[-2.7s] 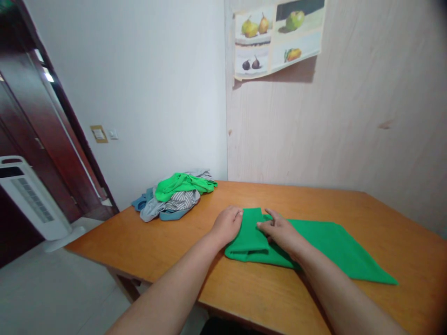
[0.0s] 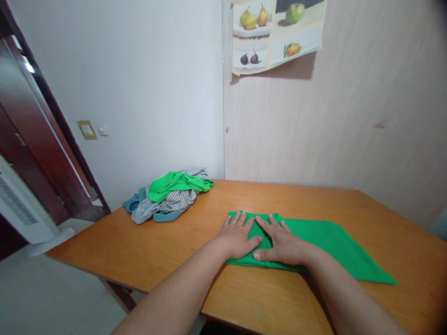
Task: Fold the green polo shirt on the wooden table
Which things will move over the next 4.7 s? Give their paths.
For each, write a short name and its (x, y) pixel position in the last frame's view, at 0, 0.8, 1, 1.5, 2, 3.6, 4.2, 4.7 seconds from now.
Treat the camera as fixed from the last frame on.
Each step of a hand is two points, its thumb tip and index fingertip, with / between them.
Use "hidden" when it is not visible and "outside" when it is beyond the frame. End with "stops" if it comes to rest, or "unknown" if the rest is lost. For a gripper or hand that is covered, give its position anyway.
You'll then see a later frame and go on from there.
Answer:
green polo shirt: (302, 244) (303, 246) (299, 246) (292, 246) (284, 246) (284, 243) (288, 243) (277, 242)
left hand: (263, 239)/(253, 218) (260, 232)/(256, 222) (260, 231)/(262, 224) (266, 237)/(263, 223) (268, 239)/(263, 222) (273, 242)/(262, 220) unknown
right hand: (255, 258)/(257, 219) (261, 258)/(259, 220) (268, 232)/(264, 214) (269, 228)/(273, 217) (276, 223)/(285, 214) unknown

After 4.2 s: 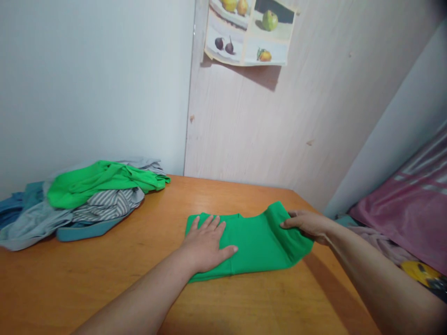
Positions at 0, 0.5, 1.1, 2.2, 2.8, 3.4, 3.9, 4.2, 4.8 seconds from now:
green polo shirt: (248, 244) (239, 245) (232, 245) (227, 245) (228, 247) (235, 243) stops
right hand: (280, 226)/(275, 226) (252, 233)/(247, 219) (238, 233)/(241, 221) (233, 231)/(234, 218) (233, 230)/(233, 219) (251, 222)/(257, 231) stops

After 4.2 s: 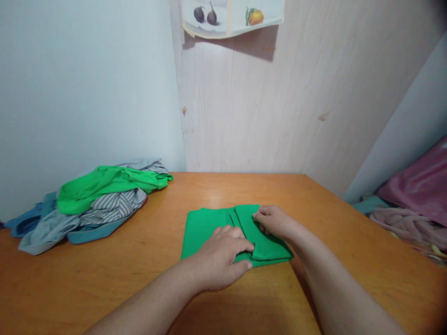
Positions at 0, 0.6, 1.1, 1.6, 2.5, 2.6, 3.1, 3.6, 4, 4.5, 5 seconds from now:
left hand: (250, 267)/(254, 254) (244, 261)/(258, 253) (242, 266)/(253, 268) (230, 222)/(232, 223) (235, 216)/(232, 218) (235, 213)/(234, 216) (233, 215)/(233, 216) (232, 209)/(233, 208) (241, 215)/(248, 215) (243, 221)/(248, 218) (262, 255)/(252, 221)
right hand: (254, 217)/(259, 225) (253, 216)/(259, 224) (255, 214)/(260, 222) (253, 219)/(256, 223) (252, 216)/(255, 219) (252, 216)/(255, 219) (251, 223)/(245, 225) (247, 240)/(234, 224) (250, 245)/(236, 233) (256, 241)/(246, 232) (260, 211)/(260, 216)

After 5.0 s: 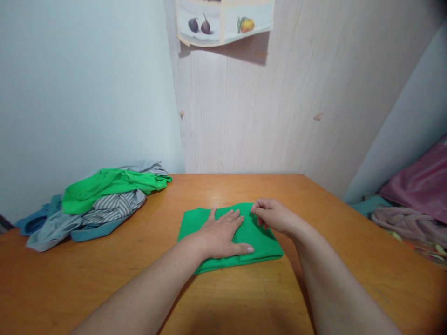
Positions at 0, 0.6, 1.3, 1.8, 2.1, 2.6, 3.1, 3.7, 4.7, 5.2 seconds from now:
green polo shirt: (228, 237) (230, 238) (228, 239) (223, 240) (222, 240) (225, 239) (232, 237) (230, 239) (225, 235) (202, 236)
left hand: (254, 252)/(247, 220) (254, 255)/(244, 218) (232, 214)/(230, 201) (210, 217)/(215, 212) (220, 227)/(222, 216) (232, 244)/(227, 224) (231, 241)/(227, 223) (220, 238)/(219, 217) (220, 244)/(217, 217) (195, 214)/(195, 211)
right hand: (254, 211)/(254, 215) (240, 218)/(242, 207) (238, 218)/(240, 205) (232, 228)/(233, 213) unknown

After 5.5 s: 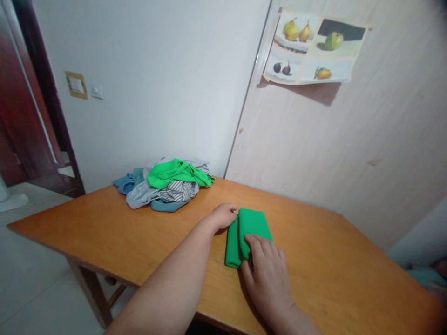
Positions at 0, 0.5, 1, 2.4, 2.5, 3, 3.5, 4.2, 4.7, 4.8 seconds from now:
green polo shirt: (248, 237) (265, 251) (269, 252) (272, 258) stops
left hand: (239, 219)/(240, 219) (245, 236)/(243, 234) (247, 239)/(242, 231) (272, 237)/(270, 224) (270, 241)/(267, 225) (270, 242)/(262, 223) (270, 249)/(261, 222) (271, 263)/(263, 224) unknown
right hand: (251, 261)/(245, 242) (283, 259)/(278, 246) (290, 251)/(285, 237) (269, 286)/(265, 262) (278, 284)/(275, 260) (310, 267)/(302, 261) (299, 257)/(293, 259) (300, 262)/(297, 264) (302, 263)/(297, 264) (303, 265)/(299, 266)

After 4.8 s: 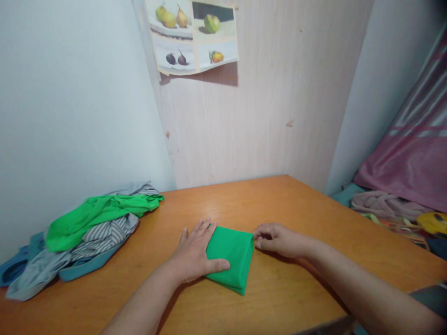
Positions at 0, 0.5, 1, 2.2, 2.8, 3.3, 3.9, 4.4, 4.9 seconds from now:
left hand: (226, 265)/(215, 224) (226, 265)/(215, 225) (226, 265)/(215, 224) (214, 245)/(214, 230) (199, 227)/(207, 228) (201, 231)/(205, 226) (204, 240)/(210, 227) (203, 233)/(211, 230) unknown
right hand: (257, 245)/(256, 248) (254, 241)/(257, 246) (247, 243)/(256, 248) (244, 260)/(239, 232) (224, 248)/(231, 225) (226, 249)/(232, 225) unknown

